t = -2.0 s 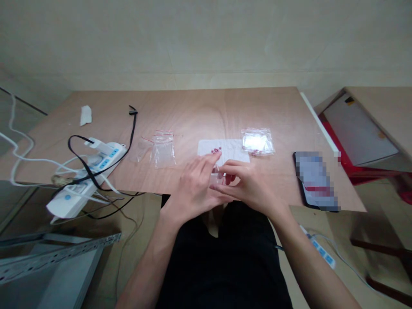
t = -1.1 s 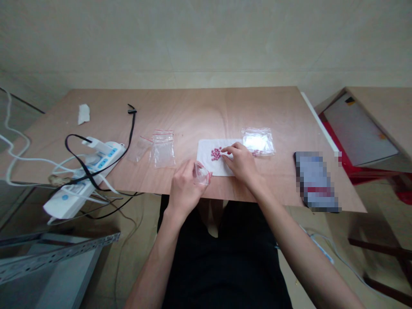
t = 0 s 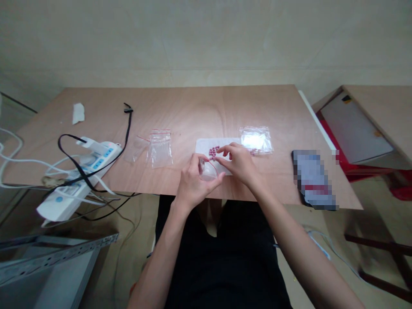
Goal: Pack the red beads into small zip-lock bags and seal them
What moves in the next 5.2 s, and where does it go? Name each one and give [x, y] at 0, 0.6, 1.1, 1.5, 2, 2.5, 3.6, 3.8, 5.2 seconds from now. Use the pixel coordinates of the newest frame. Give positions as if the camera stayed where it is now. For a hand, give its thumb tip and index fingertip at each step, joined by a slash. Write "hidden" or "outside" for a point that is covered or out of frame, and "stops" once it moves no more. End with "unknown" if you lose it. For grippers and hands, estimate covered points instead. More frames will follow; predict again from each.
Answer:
small clear zip-lock bag: [208, 171] [205, 170] [206, 171] [203, 167] [214, 168] [213, 172] [221, 179] [222, 175] [257, 141]
small clear zip-lock bag: [160, 149] [160, 149] [160, 149] [160, 149] [160, 149] [160, 149] [160, 149] [160, 149] [210, 163]
pinch of red beads: hidden [219, 153] [204, 162] [211, 168] [221, 177] [217, 180] [223, 191] [224, 183] hidden
left hand: [221, 173]/[209, 163] [215, 172]/[204, 162] [218, 173]/[210, 160] [221, 173]/[205, 159] [207, 160]/[205, 162] [214, 165]/[213, 166] [221, 167]/[219, 169] [220, 169]/[217, 175] [210, 178]/[206, 179]
right hand: [216, 157]/[216, 153] [222, 154]/[217, 156] [211, 169]/[204, 171] [204, 175]/[206, 178] [214, 166]/[219, 147] [215, 168]/[216, 167] [224, 169]/[227, 173] [228, 166]/[230, 170] [216, 166]/[212, 170]

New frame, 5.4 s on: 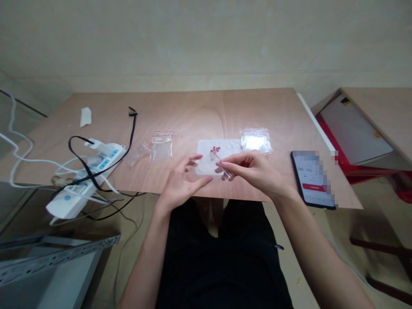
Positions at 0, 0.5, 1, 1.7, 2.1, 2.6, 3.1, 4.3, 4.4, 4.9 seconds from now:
small clear zip-lock bag: [212, 165] [218, 175] [218, 178] [205, 182] [205, 180] [207, 179] [206, 177] [208, 174] [207, 174] [209, 170]
pinch of red beads: hidden hidden hidden hidden [216, 149] [217, 148] [217, 148] [203, 166] [204, 169] [210, 181]
left hand: [212, 177]/[203, 168] [218, 170]/[216, 168] [216, 178]/[217, 184] [226, 191]/[208, 178] [220, 187]/[208, 175] [222, 186]/[210, 175] [220, 183]/[210, 174] [222, 174]/[212, 165] [222, 174]/[212, 165] [203, 163]/[200, 164]
right hand: [218, 166]/[217, 172] [217, 174]/[220, 177] [221, 178]/[216, 170] [221, 149]/[214, 146] [217, 150]/[215, 150] [218, 149]/[216, 149] [219, 151]/[217, 152] [208, 165]/[204, 166] [203, 167]/[204, 170] [215, 168]/[218, 164]

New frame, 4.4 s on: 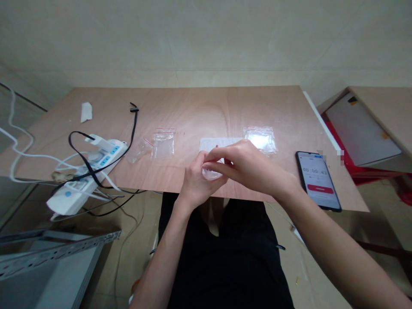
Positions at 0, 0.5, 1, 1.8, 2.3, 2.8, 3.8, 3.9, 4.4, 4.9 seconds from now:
small clear zip-lock bag: [211, 173] [214, 169] [219, 175] [225, 179] [226, 175] [260, 141] stops
small clear zip-lock bag: [140, 150] [140, 150] [140, 150] [140, 150] [140, 150] [140, 151] [208, 164] [200, 166] [209, 165] [212, 185]
pinch of red beads: [208, 167] [215, 180] [221, 186] [225, 190] [225, 185] hidden hidden hidden hidden hidden
left hand: [226, 173]/[216, 163] [207, 161]/[204, 162] [220, 166]/[217, 167] [227, 170]/[226, 172] [223, 168]/[222, 171] [166, 146]/[161, 144] [217, 174]/[208, 152] [201, 172]/[183, 147] [198, 171]/[192, 170] [226, 210]/[220, 162]
right hand: [208, 165]/[208, 169] [221, 166]/[223, 163] [216, 170]/[219, 169] [227, 172]/[231, 177] [236, 168]/[233, 169] [266, 124]/[276, 116] [208, 157]/[207, 158] [213, 159]/[212, 159] [225, 166]/[235, 163] [210, 196]/[209, 189]

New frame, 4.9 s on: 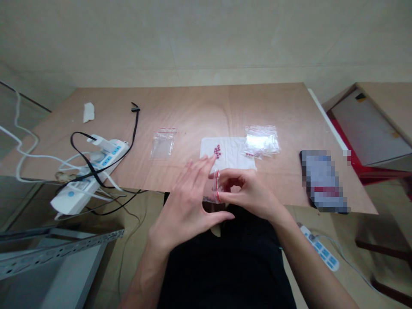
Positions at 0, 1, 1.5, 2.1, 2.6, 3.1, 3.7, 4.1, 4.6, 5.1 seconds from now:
small clear zip-lock bag: [212, 187] [202, 170] [200, 168] [199, 168] [201, 170] [205, 172] [193, 169] [211, 169] [219, 169] [222, 172]
pinch of red beads: hidden hidden [219, 155] [219, 154] hidden hidden [198, 188] [218, 185] [221, 176] [220, 181]
left hand: [227, 212]/[220, 163] [214, 173]/[206, 160] [212, 169]/[204, 158] [211, 170]/[204, 159] [215, 170]/[206, 158] [217, 172]/[209, 160] [203, 154]/[196, 152] [200, 156]/[204, 143] [216, 157]/[210, 160] [220, 157]/[215, 160]
right hand: [210, 198]/[209, 190] [211, 160]/[212, 161] [212, 159]/[215, 155] [220, 153]/[217, 155] [210, 158]/[206, 162] [212, 166]/[202, 169] [223, 151]/[222, 151] [210, 159]/[208, 160] [219, 157]/[220, 160] [223, 160]/[226, 165]

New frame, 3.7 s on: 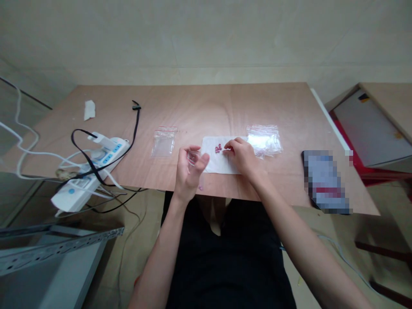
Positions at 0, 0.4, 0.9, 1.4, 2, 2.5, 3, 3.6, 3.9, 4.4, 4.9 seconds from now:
small clear zip-lock bag: [196, 167] [214, 168] [221, 167] [224, 170] [227, 171] [229, 171] [258, 149] [261, 141] stops
small clear zip-lock bag: [164, 142] [164, 142] [164, 142] [164, 142] [164, 142] [164, 142] [164, 142] [164, 142] [165, 142] [213, 160] [218, 165]
pinch of red beads: [200, 187] [220, 184] [223, 175] [222, 180] [226, 180] [229, 181] [268, 169] hidden hidden hidden hidden
left hand: [205, 153]/[198, 150] [202, 155]/[207, 142] [218, 156]/[212, 159] [223, 156]/[218, 159] [230, 163]/[225, 164] [224, 165]/[221, 165] [193, 146]/[200, 150] [166, 146]/[154, 139] [164, 144]/[161, 143] [208, 163]/[211, 162] [232, 197]/[222, 142]
right hand: [225, 151]/[223, 150] [213, 157]/[211, 159] [221, 156]/[222, 159] [226, 158]/[228, 164] [226, 164]/[228, 169] [233, 165]/[233, 170] [265, 130]/[265, 122] [262, 135]/[265, 125] [256, 137]/[256, 127] [220, 154]/[216, 157] [217, 175]/[218, 170]

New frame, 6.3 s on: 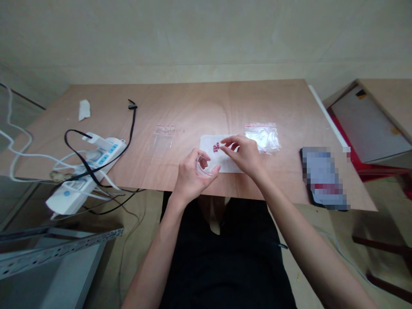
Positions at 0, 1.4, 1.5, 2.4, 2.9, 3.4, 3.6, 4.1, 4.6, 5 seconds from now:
small clear zip-lock bag: [205, 167] [200, 165] [199, 164] [213, 164] [214, 166] [216, 170] [217, 170] [219, 170] [218, 174] [221, 173]
pinch of red beads: [216, 149] [212, 152] [212, 151] [214, 175] [215, 176] [216, 181] [218, 179] [220, 179] [219, 182] [223, 183]
left hand: [217, 168]/[208, 162] [212, 166]/[204, 161] [212, 165]/[203, 161] [207, 156]/[203, 158] [213, 156]/[207, 158] [212, 159]/[209, 161] [215, 159]/[213, 161] [217, 161]/[216, 163] [222, 164]/[220, 165] [222, 163]/[217, 163]
right hand: [220, 147]/[219, 145] [214, 152]/[209, 154] [213, 151]/[210, 153] [217, 159]/[223, 149] [212, 157]/[214, 159] [217, 162]/[219, 161] [217, 163]/[219, 160] [218, 166]/[221, 165] [217, 166]/[217, 168] [220, 165]/[224, 168]

